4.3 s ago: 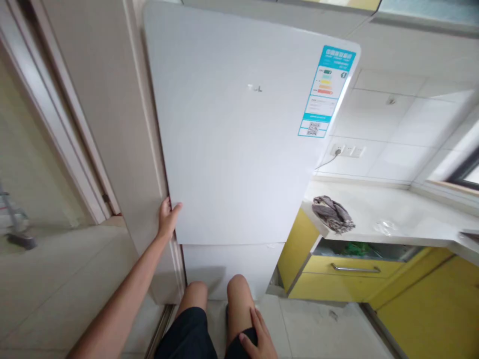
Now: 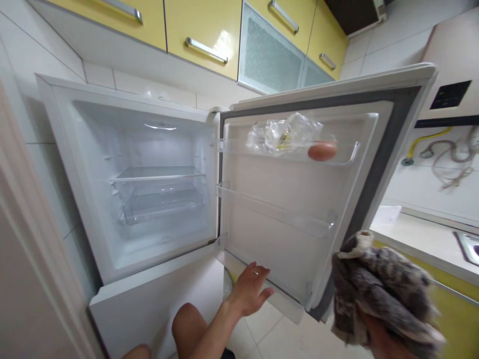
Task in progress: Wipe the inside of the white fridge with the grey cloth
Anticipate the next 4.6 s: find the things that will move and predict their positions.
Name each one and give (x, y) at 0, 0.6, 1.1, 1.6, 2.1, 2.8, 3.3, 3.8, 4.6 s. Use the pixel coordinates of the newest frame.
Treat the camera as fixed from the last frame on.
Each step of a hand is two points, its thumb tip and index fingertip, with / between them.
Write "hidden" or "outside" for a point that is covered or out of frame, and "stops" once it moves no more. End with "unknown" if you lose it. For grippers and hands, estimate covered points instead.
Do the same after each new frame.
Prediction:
white upper fridge door: (292, 194) (294, 185) (288, 180) (288, 180) (288, 180) (286, 171) stops
grey patterned cloth: hidden (282, 266) (238, 260) (216, 254) (228, 274) (265, 298) (279, 304) (294, 310) (324, 271)
left hand: (271, 292)/(271, 273) (245, 270)/(251, 248) (210, 280)/(212, 265) (205, 310)/(207, 300) (210, 279)/(215, 270) (245, 253)/(250, 255) (246, 254)/(249, 257) (245, 254)/(249, 256) (244, 254)/(249, 250)

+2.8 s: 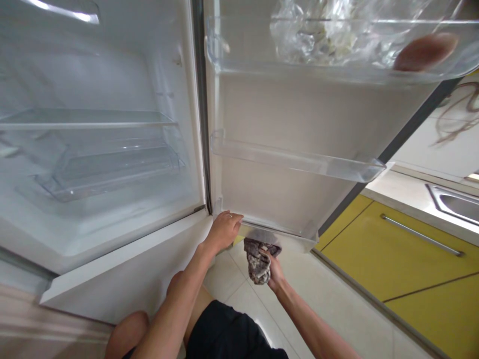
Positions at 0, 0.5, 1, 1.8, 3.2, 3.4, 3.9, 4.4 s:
white upper fridge door: (299, 115) (303, 120) (297, 117) (298, 118) (303, 125) (301, 120) (307, 116) (309, 123)
grey patterned cloth: (260, 259) (274, 264) (290, 268) (333, 238) (254, 225) (277, 232) (280, 226) (284, 188)
left hand: (239, 222)/(245, 222) (240, 223)/(244, 224) (239, 223)/(243, 224) (238, 223)/(243, 218) (228, 239)/(238, 228) (228, 239)/(238, 229) (228, 239)/(238, 229) (231, 229)/(238, 216)

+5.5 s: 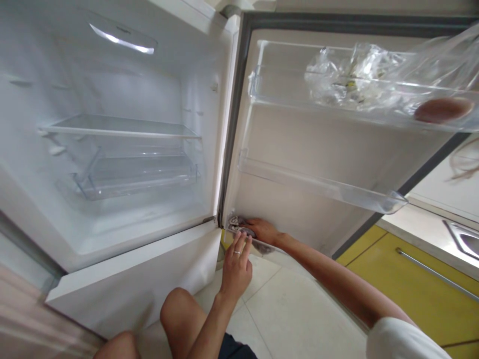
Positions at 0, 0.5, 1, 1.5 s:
grey patterned cloth: (239, 226) (275, 238) (321, 216) (326, 251)
right hand: (247, 235)/(238, 227) (287, 244)/(272, 235) (333, 228)/(327, 213) (330, 256)/(330, 239)

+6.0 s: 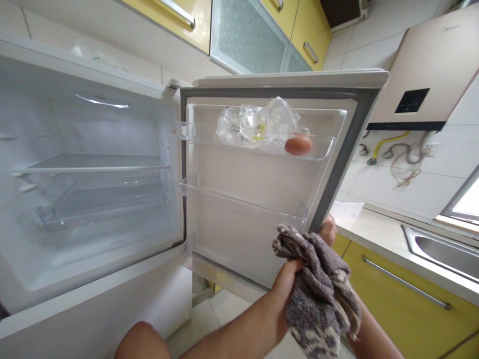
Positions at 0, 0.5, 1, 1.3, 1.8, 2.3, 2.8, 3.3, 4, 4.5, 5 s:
grey patterned cloth: (318, 289) (263, 267) (220, 250) (171, 206) (205, 193) (275, 210) (207, 187) (270, 209) (251, 174) (204, 165) (273, 181)

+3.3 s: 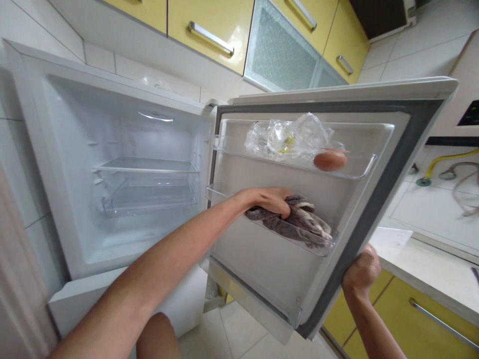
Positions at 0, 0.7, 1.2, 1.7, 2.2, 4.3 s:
white upper fridge door: (288, 199) (288, 201) (285, 205) (285, 203) (284, 206) (266, 212)
grey patterned cloth: (296, 221) (276, 184) (232, 173) (299, 193) (334, 211) (215, 202)
left hand: (283, 217)/(291, 216) (267, 176)/(266, 168) (223, 166)/(224, 157) (288, 185)/(284, 175) (317, 206)/(323, 188) unknown
right hand: (368, 245)/(355, 251) (367, 244)/(354, 250) (368, 244)/(354, 252) (368, 245)/(353, 249) (366, 245)/(352, 247) (188, 216)/(204, 207)

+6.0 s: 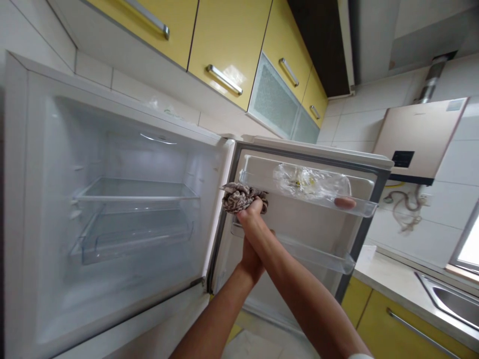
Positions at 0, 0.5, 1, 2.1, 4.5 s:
grey patterned cloth: hidden (227, 199) (273, 195) (410, 193) (302, 182)

